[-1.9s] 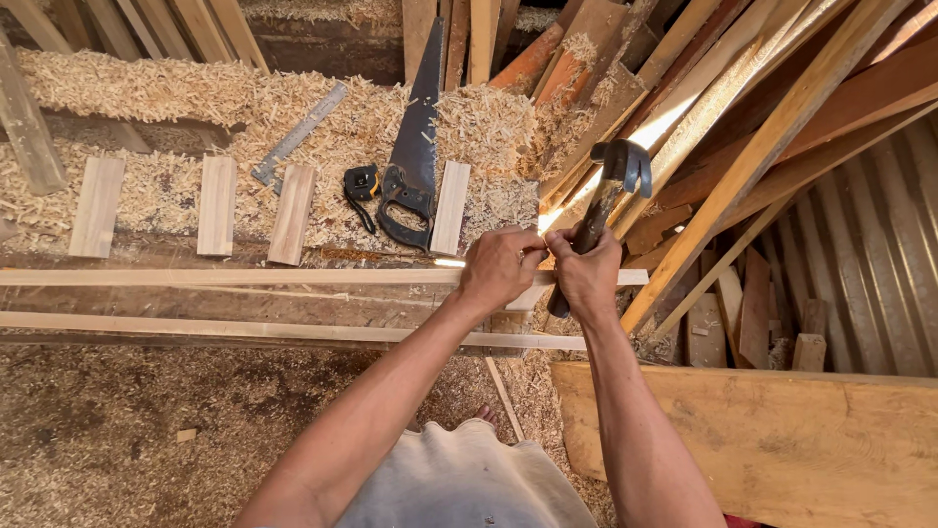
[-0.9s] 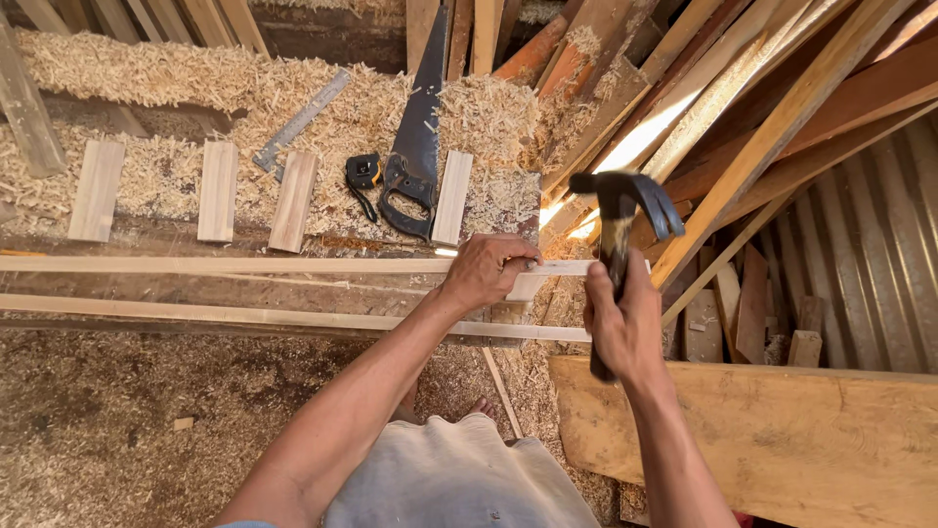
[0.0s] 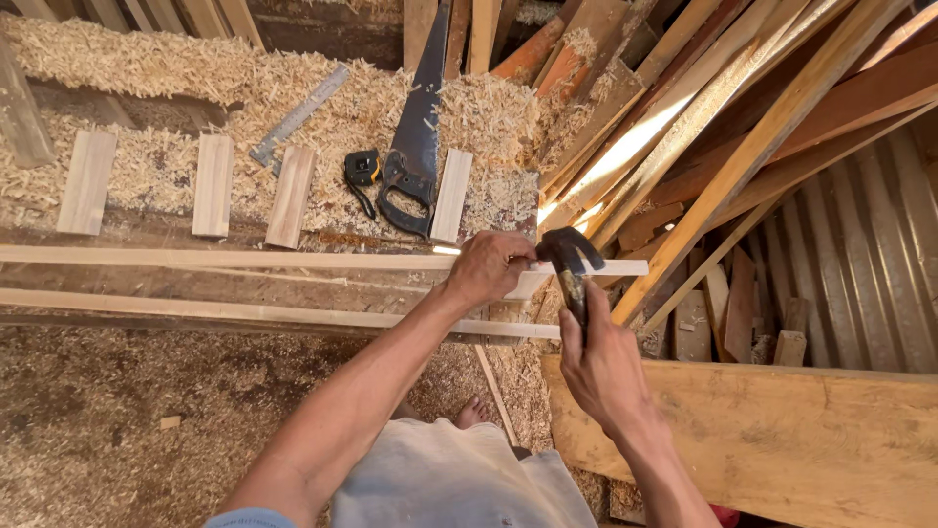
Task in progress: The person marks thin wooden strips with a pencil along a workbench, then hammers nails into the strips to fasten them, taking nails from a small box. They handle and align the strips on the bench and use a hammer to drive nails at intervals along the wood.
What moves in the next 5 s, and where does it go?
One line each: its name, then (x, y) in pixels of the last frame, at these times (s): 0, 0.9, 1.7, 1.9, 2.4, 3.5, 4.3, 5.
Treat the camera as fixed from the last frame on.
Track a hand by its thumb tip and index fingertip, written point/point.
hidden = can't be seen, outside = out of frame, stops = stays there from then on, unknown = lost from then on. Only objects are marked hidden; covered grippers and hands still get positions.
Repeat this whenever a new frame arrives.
claw hammer: (572, 279) (569, 220) (580, 244) (583, 244) (576, 200) (584, 227) (533, 228) (478, 230)
long thin wooden strip: (322, 261) (318, 257) (299, 252) (297, 257) (164, 236) (257, 253) (264, 248) (202, 251)
short wooden block: (528, 285) (528, 285) (528, 285) (528, 285) (528, 285) (528, 285) (493, 282) (442, 285)
left hand: (528, 257)/(537, 258) (521, 258)/(528, 258) (476, 279)/(465, 256) (480, 280)/(462, 261) (505, 273)/(500, 256) (474, 273)/(468, 254) (490, 269)/(475, 246) (440, 272)/(424, 255)
right hand: (568, 315)/(580, 286) (552, 257)/(576, 250) (557, 261)/(570, 251) (560, 261)/(576, 252) (560, 245)/(573, 228) (560, 255)/(580, 222) (504, 242)/(519, 231) (456, 256)/(474, 247)

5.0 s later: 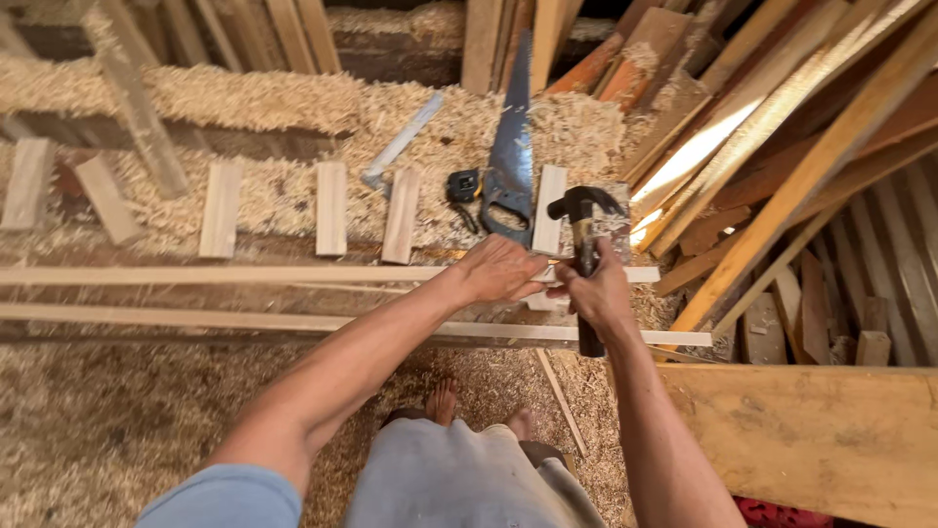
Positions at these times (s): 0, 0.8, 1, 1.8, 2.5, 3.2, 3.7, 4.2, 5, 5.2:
claw hammer: (585, 246) (585, 219) (576, 224) (578, 221) (581, 221) (582, 220) (586, 243) (611, 249) stops
long thin wooden strip: (330, 274) (205, 268) (201, 273) (209, 267) (207, 267) (208, 270) (314, 272) (364, 280) stops
left hand: (545, 287)/(525, 272) (549, 271)/(535, 253) (542, 280)/(532, 262) (540, 277)/(524, 261) (542, 276)/(527, 259) (542, 275)/(526, 258) (522, 285)/(506, 272) (548, 288)/(535, 273) (537, 282)/(531, 274) (549, 283)/(534, 269)
right hand: (565, 271)/(578, 263) (564, 248)/(579, 242) (553, 254)/(566, 248) (557, 252)/(569, 250) (559, 252)/(572, 247) (560, 252)/(572, 249) (563, 267)/(576, 251) (583, 269)/(598, 254) (590, 270)/(605, 258) (581, 266)/(600, 257)

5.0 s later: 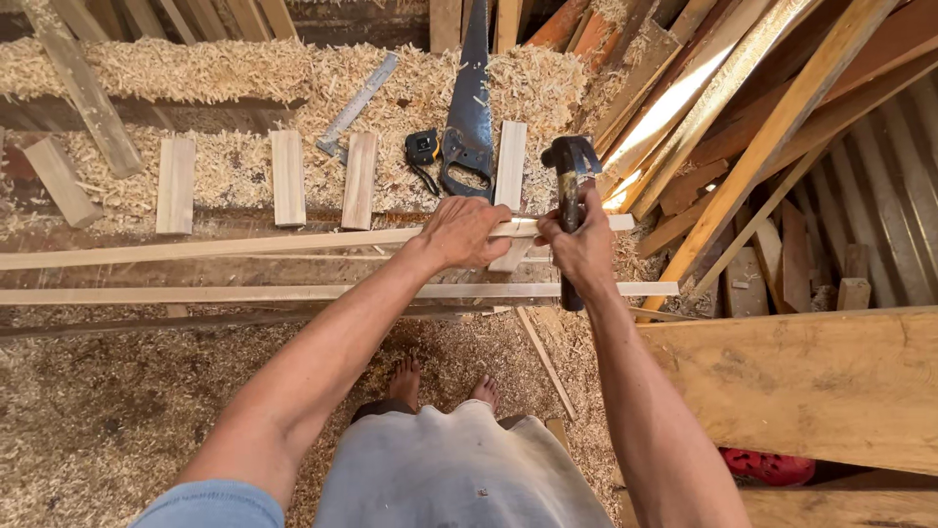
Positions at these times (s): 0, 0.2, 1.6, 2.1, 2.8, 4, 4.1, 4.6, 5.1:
claw hammer: (569, 199) (563, 196) (563, 193) (565, 193) (568, 197) (588, 182) (646, 188) (590, 205) (563, 218)
right hand: (546, 223)/(562, 210) (537, 219)/(556, 209) (537, 217)/(556, 205) (539, 218)/(557, 205) (541, 219)/(560, 208) (567, 223)/(582, 211) (608, 221)/(629, 207) (574, 223)/(597, 197) (553, 228)/(568, 211)

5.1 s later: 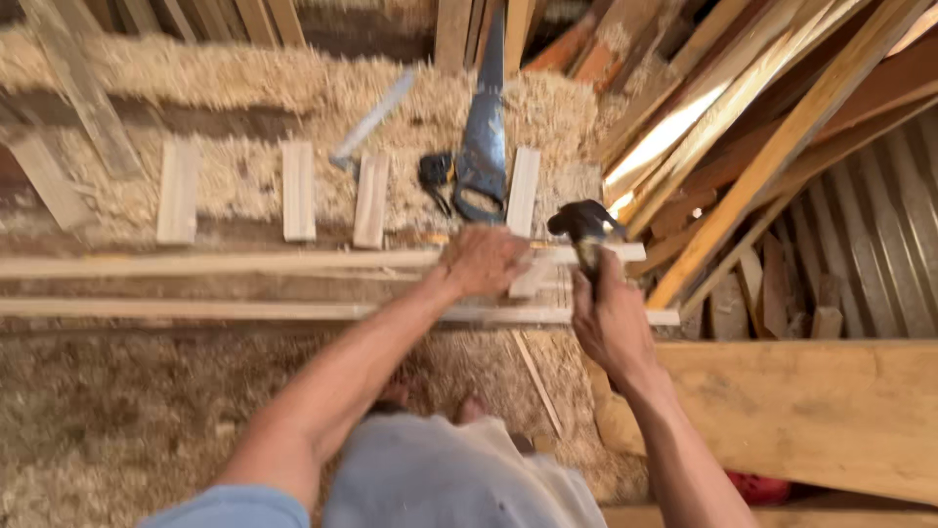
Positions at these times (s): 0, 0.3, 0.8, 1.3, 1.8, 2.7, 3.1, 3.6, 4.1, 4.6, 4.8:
claw hammer: (589, 252) (620, 253) (574, 264) (591, 245) (570, 246) (568, 268) (540, 260) (427, 292) stops
long thin wooden strip: (322, 261) (322, 262) (318, 261) (317, 259) (312, 259) (293, 264) (266, 252) (276, 234) (286, 225) (321, 221) (322, 221)
short wooden block: (529, 279) (529, 279) (529, 279) (529, 279) (529, 279) (529, 280) (517, 273) (530, 259) (527, 247) (554, 240) (557, 243)
left hand: (525, 263)/(508, 264) (529, 266)/(507, 261) (521, 269)/(502, 262) (522, 266)/(508, 255) (520, 273)/(511, 256) (512, 282)/(504, 255) (408, 261)/(398, 252) (395, 235)/(371, 236) (404, 231)/(392, 224) (419, 231)/(398, 226) (419, 233)/(396, 227)
right hand: (579, 262)/(592, 245) (594, 275)/(595, 271) (569, 291)/(583, 277) (577, 273)/(589, 265) (570, 267)/(587, 268) (566, 290)/(586, 286) (525, 285)/(538, 275) (431, 301)/(439, 292) (453, 288)/(466, 276) (499, 210)/(540, 210) (505, 208)/(537, 216)

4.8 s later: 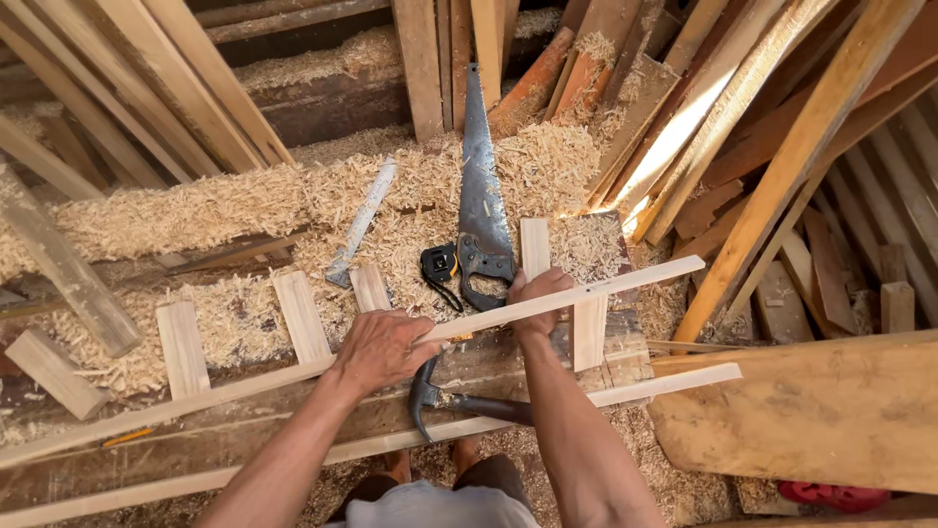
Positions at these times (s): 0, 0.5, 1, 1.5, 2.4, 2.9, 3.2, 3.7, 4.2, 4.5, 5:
long thin wooden strip: (334, 364) (298, 362) (307, 390) (306, 384) (300, 405) (312, 396) (308, 400) (313, 392) (269, 404) (278, 395) (259, 405)
short wooden block: (589, 331) (594, 306) (601, 339) (596, 342) (597, 346) (596, 334) (597, 340) (597, 336) stops
short wooden block: (536, 257) (475, 354) (482, 372) (504, 364) (480, 365) (511, 360) (509, 361) (507, 357) stops
left hand: (438, 347)/(413, 345) (442, 330)/(446, 303) (450, 353)/(448, 329) (451, 343)/(437, 338) (463, 357)/(461, 332) (483, 349)/(473, 326) (486, 344)/(472, 334) (486, 339)/(465, 340) (482, 333)/(477, 294) (468, 316)/(485, 284) (499, 275)/(491, 301)
right hand: (520, 272)/(556, 273) (471, 359)/(477, 338) (480, 371)/(490, 342) (503, 342)/(519, 317) (480, 335)/(487, 324) (511, 328)/(517, 319) (510, 329)/(514, 313) (509, 327)/(515, 318) (512, 315)/(520, 306) (513, 316)/(522, 297) (509, 311)/(516, 300)

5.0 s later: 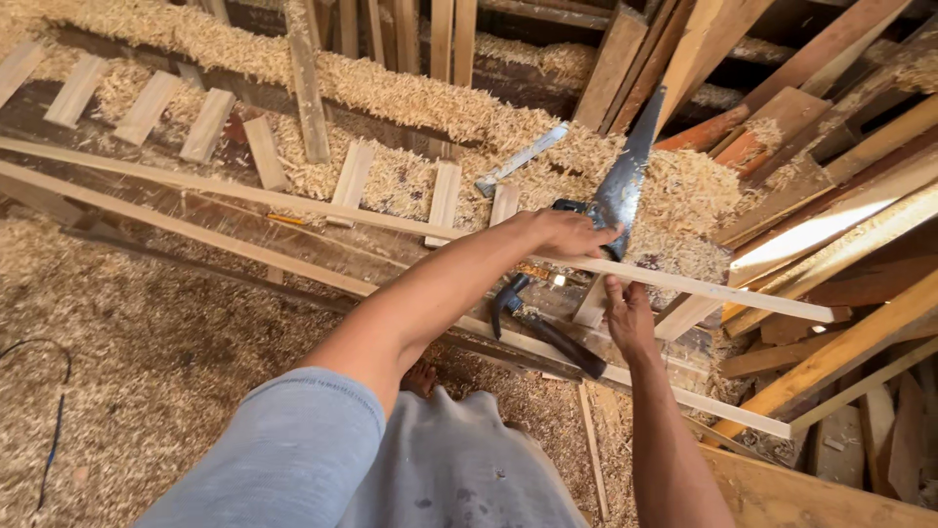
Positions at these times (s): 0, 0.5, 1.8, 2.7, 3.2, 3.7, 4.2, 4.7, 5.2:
long thin wooden strip: (410, 227) (422, 227) (455, 233) (456, 207) (443, 229) (456, 213) stops
short wooden block: (684, 315) (685, 317) (692, 312) (678, 288) (664, 316) (664, 307) (663, 296) stops
short wooden block: (594, 301) (594, 301) (580, 293) (576, 277) (567, 292) stops
black and yellow tape measure: (570, 208) (570, 208) (570, 208) (570, 208) (565, 219) (630, 203) (580, 256) (532, 247) (533, 240)
left hand: (628, 231)/(598, 263) (583, 260)/(570, 265) (570, 266)/(580, 250) (565, 232)/(567, 235) (555, 260)/(557, 260) (575, 234)/(583, 213) (594, 264)/(586, 237) (554, 253)/(522, 244) (549, 245)/(515, 232)
right hand: (611, 276)/(613, 278) (607, 276)/(612, 279) (584, 272)/(588, 268) (583, 242)/(587, 258) (557, 229)/(582, 228) (627, 201)/(638, 196) (592, 264)/(590, 261) (624, 274)/(614, 271) (632, 281)/(629, 280)

